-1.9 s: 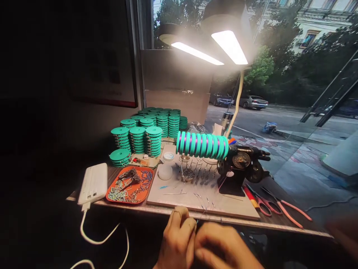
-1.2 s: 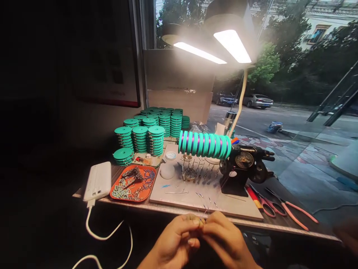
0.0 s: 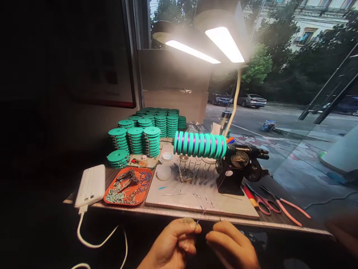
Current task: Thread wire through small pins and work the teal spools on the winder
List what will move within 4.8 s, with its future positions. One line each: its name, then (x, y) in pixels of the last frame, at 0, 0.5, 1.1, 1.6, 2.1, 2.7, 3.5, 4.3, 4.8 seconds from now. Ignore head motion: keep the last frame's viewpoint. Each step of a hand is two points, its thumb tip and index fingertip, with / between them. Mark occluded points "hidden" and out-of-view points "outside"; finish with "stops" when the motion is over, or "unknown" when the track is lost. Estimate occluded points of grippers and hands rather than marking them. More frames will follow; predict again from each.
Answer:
thin metal pin wrapped with wire: (197, 223) (200, 224) (201, 225) (201, 226) (199, 225) (196, 222) (202, 227) (202, 230) hidden
left hand: (198, 227)/(198, 229) (203, 228)/(202, 232) (191, 232)/(199, 221) (202, 230)/(198, 231) (193, 231)/(200, 237) (196, 226)/(195, 227) (202, 232)/(199, 234) (206, 232)/(205, 242) unknown
right hand: (210, 242)/(205, 243) (196, 234)/(190, 233) (184, 209)/(189, 216) (207, 251)/(200, 246) (200, 261)/outside (206, 227)/(199, 228) (205, 251)/(203, 248) (206, 257)/(208, 265) (180, 203)/(179, 201)

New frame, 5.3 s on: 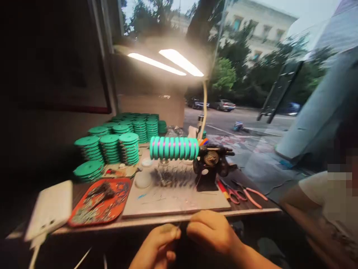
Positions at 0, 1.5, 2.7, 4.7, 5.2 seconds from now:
thin metal pin wrapped with wire: hidden (184, 239) (183, 237) (181, 236) (186, 230)
left hand: (180, 237)/(178, 236) (183, 244)/(184, 250) (185, 243)/(185, 249) (183, 241)/(182, 239) (187, 234)/(186, 244)
right hand: (189, 236)/(186, 239) (190, 247)/(186, 248) (190, 242)/(182, 240) (183, 247)/(182, 260) (198, 216)/(196, 225)

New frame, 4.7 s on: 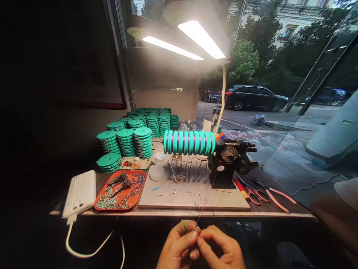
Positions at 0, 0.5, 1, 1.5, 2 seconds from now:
thin metal pin wrapped with wire: (196, 227) (201, 223) (199, 221) (197, 223) (164, 210)
left hand: (198, 233)/(197, 230) (203, 226)/(201, 236) (201, 223)/(198, 228) (199, 222)/(196, 228) (171, 214)/(159, 219)
right hand: (198, 237)/(197, 250) (215, 211)/(213, 219) (201, 239)/(199, 242) (197, 235)/(193, 242) (173, 208)/(166, 200)

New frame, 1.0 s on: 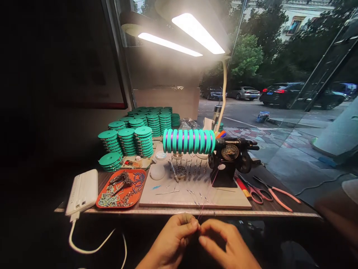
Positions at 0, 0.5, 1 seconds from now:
thin metal pin wrapped with wire: (199, 220) (196, 221) (164, 208)
left hand: (200, 222)/(198, 227) (198, 221)/(195, 227) (170, 213)/(158, 218)
right hand: (200, 238)/(198, 241) (196, 233)/(193, 240) (172, 207)/(166, 199)

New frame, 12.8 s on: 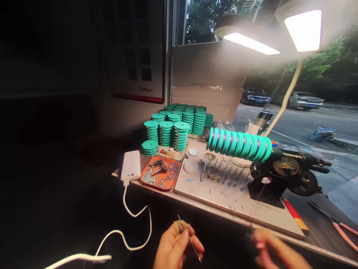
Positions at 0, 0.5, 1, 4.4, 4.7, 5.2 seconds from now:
thin metal pin wrapped with wire: (189, 237) (191, 230) (195, 230) (207, 168) (206, 178) (208, 175)
left hand: (191, 229)/(193, 234) (194, 227)/(193, 228) (200, 231)/(198, 233) (206, 179)/(212, 187) (204, 188)/(211, 198) (200, 214)/(207, 227)

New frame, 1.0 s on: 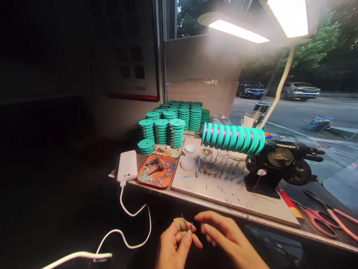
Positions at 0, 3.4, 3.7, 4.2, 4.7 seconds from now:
thin metal pin wrapped with wire: (191, 227) (201, 165) (200, 175) (202, 172) (201, 171)
left hand: (195, 228)/(195, 230) (201, 176)/(206, 184) (198, 185)/(206, 195) (196, 212)/(203, 224) (195, 215)/(202, 229)
right hand: (208, 227)/(201, 220) (225, 180)/(218, 172) (203, 162)/(197, 161) (202, 160)/(200, 162) (202, 160)/(200, 161)

